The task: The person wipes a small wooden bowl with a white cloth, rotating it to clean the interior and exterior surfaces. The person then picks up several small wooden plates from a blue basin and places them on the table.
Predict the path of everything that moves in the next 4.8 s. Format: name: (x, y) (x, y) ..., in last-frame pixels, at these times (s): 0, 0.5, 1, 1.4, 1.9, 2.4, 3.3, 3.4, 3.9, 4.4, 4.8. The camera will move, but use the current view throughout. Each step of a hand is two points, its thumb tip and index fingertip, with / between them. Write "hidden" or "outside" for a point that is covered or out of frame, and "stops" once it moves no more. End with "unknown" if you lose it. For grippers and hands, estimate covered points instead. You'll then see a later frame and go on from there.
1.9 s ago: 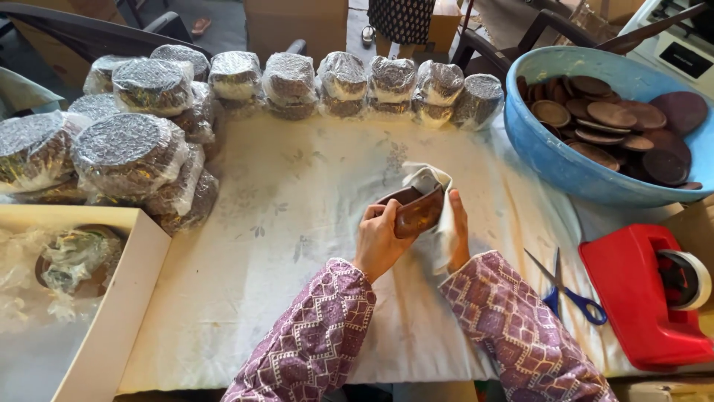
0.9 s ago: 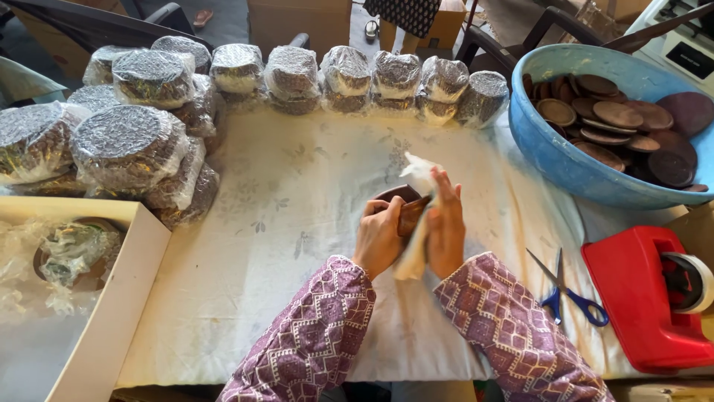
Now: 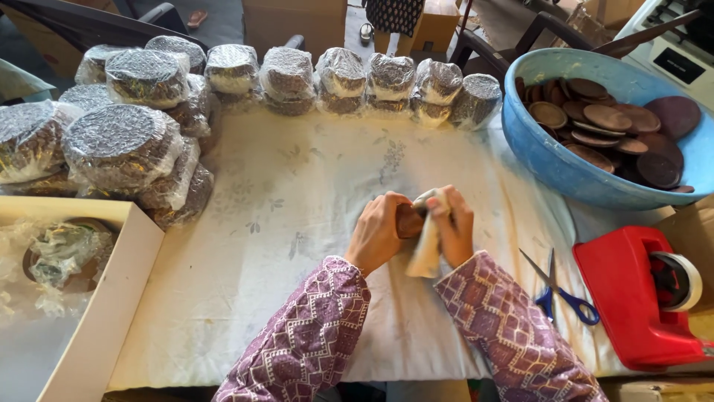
small notched wooden bowl: (408, 220) (416, 212) (416, 211) (430, 212) (445, 222) (411, 226) (414, 216) (410, 219) (442, 207) (422, 229) (420, 226)
white cloth: (427, 234) (458, 227) (442, 231) (484, 226) (463, 204) (432, 230) (448, 211) (436, 212) (484, 201) (440, 207) (410, 227)
left hand: (418, 234)/(403, 201) (426, 230)/(398, 197) (417, 235)/(408, 187) (428, 243)/(404, 186) (432, 243)/(405, 216) (399, 235)/(404, 214) (424, 233)/(393, 205) (423, 235)/(394, 207) (427, 247)/(403, 198) (414, 245)/(402, 226) (415, 251)/(413, 213)
right hand: (438, 197)/(431, 205) (453, 186)/(426, 189) (453, 186)/(435, 200) (455, 189)/(438, 197) (444, 198)/(431, 194) (434, 192)/(418, 194) (471, 189)/(440, 183) (465, 196)/(440, 183) (477, 186)/(456, 189) (467, 187)/(448, 181) (414, 208)/(413, 191)

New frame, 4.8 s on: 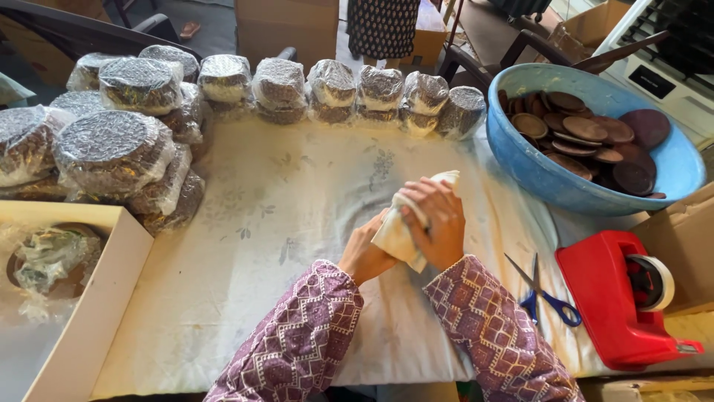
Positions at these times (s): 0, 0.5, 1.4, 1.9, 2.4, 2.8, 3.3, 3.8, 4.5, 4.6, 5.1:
small notched wooden bowl: (411, 225) (408, 221) (415, 221) (406, 236) (412, 230) (417, 225) (421, 221) (426, 216) (408, 237) (418, 228) (419, 221)
white cloth: (402, 226) (425, 207) (434, 210) (417, 214) (410, 220) (435, 211) (407, 213) (447, 205) (421, 215) (435, 211) (411, 219)
left hand: (406, 250)/(404, 213) (405, 247)/(396, 220) (411, 248)/(395, 226) (411, 253)/(403, 215) (410, 252)/(402, 222) (411, 251)/(398, 226) (406, 252)/(400, 218) (411, 249)/(396, 225) (408, 252)/(402, 230) (413, 251)/(402, 225) (409, 251)/(399, 223)
right hand: (406, 207)/(405, 191) (448, 190)/(434, 182) (452, 192)/(436, 191) (429, 191)/(424, 185) (429, 198)/(424, 190) (444, 188)/(435, 184) (404, 212)/(400, 194) (445, 200)/(435, 196) (435, 193)/(426, 185) (445, 187)/(434, 183) (432, 200)/(423, 187)

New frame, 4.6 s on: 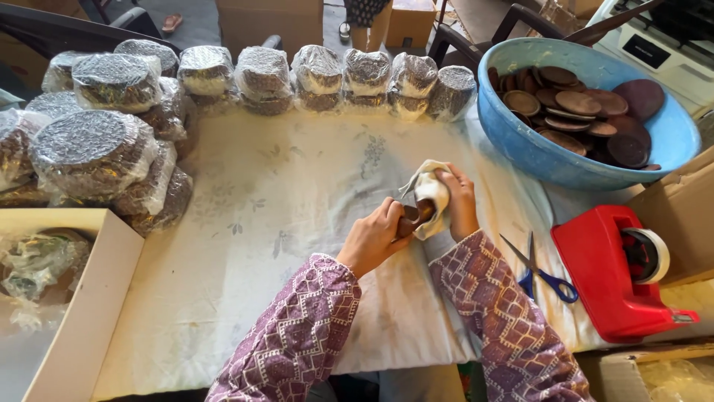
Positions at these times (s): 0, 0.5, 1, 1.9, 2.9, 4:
small notched wooden bowl: (415, 217) (416, 209) (416, 202) (393, 202) (412, 197) (432, 194)
white cloth: (432, 198) (407, 208) (449, 195) (400, 175) (430, 202) (405, 182)
left hand: (411, 240)/(398, 215) (407, 240)/(396, 212) (408, 234)/(391, 199) (408, 223)/(383, 171) (410, 229)/(397, 218) (399, 235)/(400, 224)
right hand: (441, 174)/(429, 170) (428, 188)/(418, 175) (446, 172)/(431, 171) (415, 189)/(406, 176) (449, 174)/(431, 176) (393, 207)/(393, 200)

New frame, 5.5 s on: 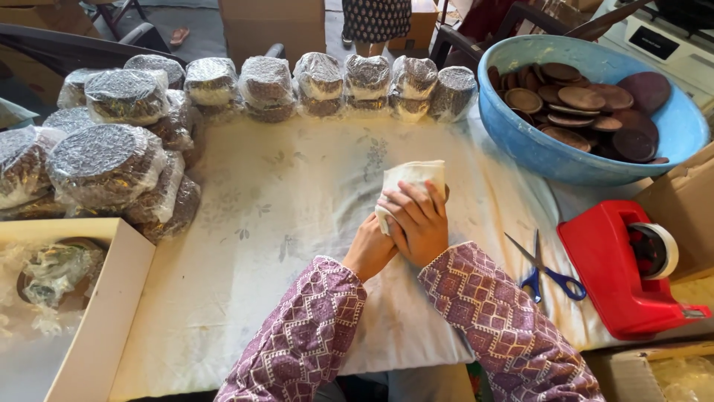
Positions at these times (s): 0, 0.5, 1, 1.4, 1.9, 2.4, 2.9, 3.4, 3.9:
small notched wooden bowl: (440, 194) (423, 209) (424, 208) (425, 206) (394, 200) (409, 205) (402, 211) (381, 211) (380, 212)
white cloth: (411, 182) (435, 199) (416, 180) (439, 212) (428, 221) (440, 223) (435, 181) (392, 185) (400, 186)
left hand: (403, 242)/(401, 236) (414, 239)/(405, 225) (407, 239)/(402, 229) (412, 237)/(403, 224) (391, 230)/(398, 211) (412, 248)/(385, 175) (413, 229)/(376, 206) (401, 224)/(375, 199) (396, 226)/(377, 199)
right hand: (397, 208)/(392, 192) (442, 176)/(430, 178) (405, 204)/(397, 186) (443, 179)/(429, 183) (428, 178)/(413, 176) (431, 184)/(420, 178) (444, 176)/(439, 173) (393, 214)/(382, 193) (397, 218)/(390, 194)

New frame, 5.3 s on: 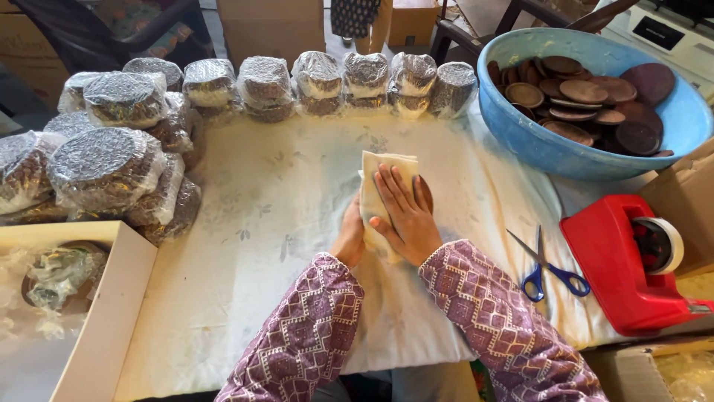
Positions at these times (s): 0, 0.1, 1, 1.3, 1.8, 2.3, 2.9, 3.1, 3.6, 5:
small notched wooden bowl: (421, 195) (420, 196) (411, 200) (394, 187) (403, 193) (403, 190) (395, 212) (386, 207) (373, 196) (349, 205)
white cloth: (384, 195) (389, 197) (431, 202) (432, 206) (449, 215) (435, 203) (422, 210) (420, 192) (370, 213) (379, 221)
left hand: (358, 193)/(373, 187) (365, 196)/(376, 186) (403, 213)/(406, 203) (407, 223)/(404, 211) (418, 239)/(415, 222) (401, 234)/(415, 217) (360, 183)/(377, 174) (358, 183)/(370, 176) (345, 177)/(350, 165) (333, 187)/(337, 180)
right hand: (376, 212)/(383, 170) (381, 201)/(392, 157) (438, 168)/(423, 154) (441, 171)/(413, 165) (442, 171)/(420, 166) (443, 172)/(422, 176) (411, 194)/(409, 191) (412, 191)/(420, 183) (360, 257)/(363, 226) (372, 230)/(373, 224)

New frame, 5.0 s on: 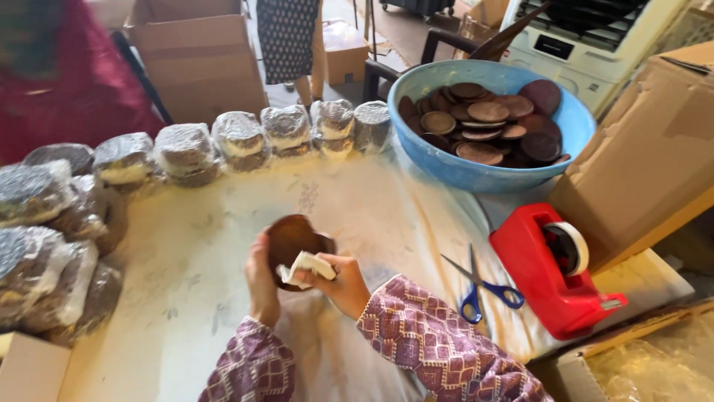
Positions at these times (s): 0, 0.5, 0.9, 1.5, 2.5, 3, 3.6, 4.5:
small notched wooden bowl: (297, 248) (273, 239) stops
white cloth: (307, 268) (339, 248) (348, 277) hidden hidden hidden (373, 267) (376, 284)
small round wooden plate: hidden hidden hidden hidden (479, 116) (480, 102) (397, 219) (396, 221)
left hand: (262, 240)/(270, 230) (285, 245)/(262, 218) (342, 259)/(343, 230) (374, 264)/(375, 257) (371, 278)/(372, 266) (370, 274)/(371, 264) (371, 271)/(370, 263) (372, 283)/(371, 272)
right hand: (299, 279)/(303, 272) (342, 235)/(330, 229) (355, 220)/(346, 201) (482, 99)/(494, 76) (475, 110)/(481, 99) (484, 91)/(487, 90) (402, 227)/(398, 219) (516, 113)/(510, 93)

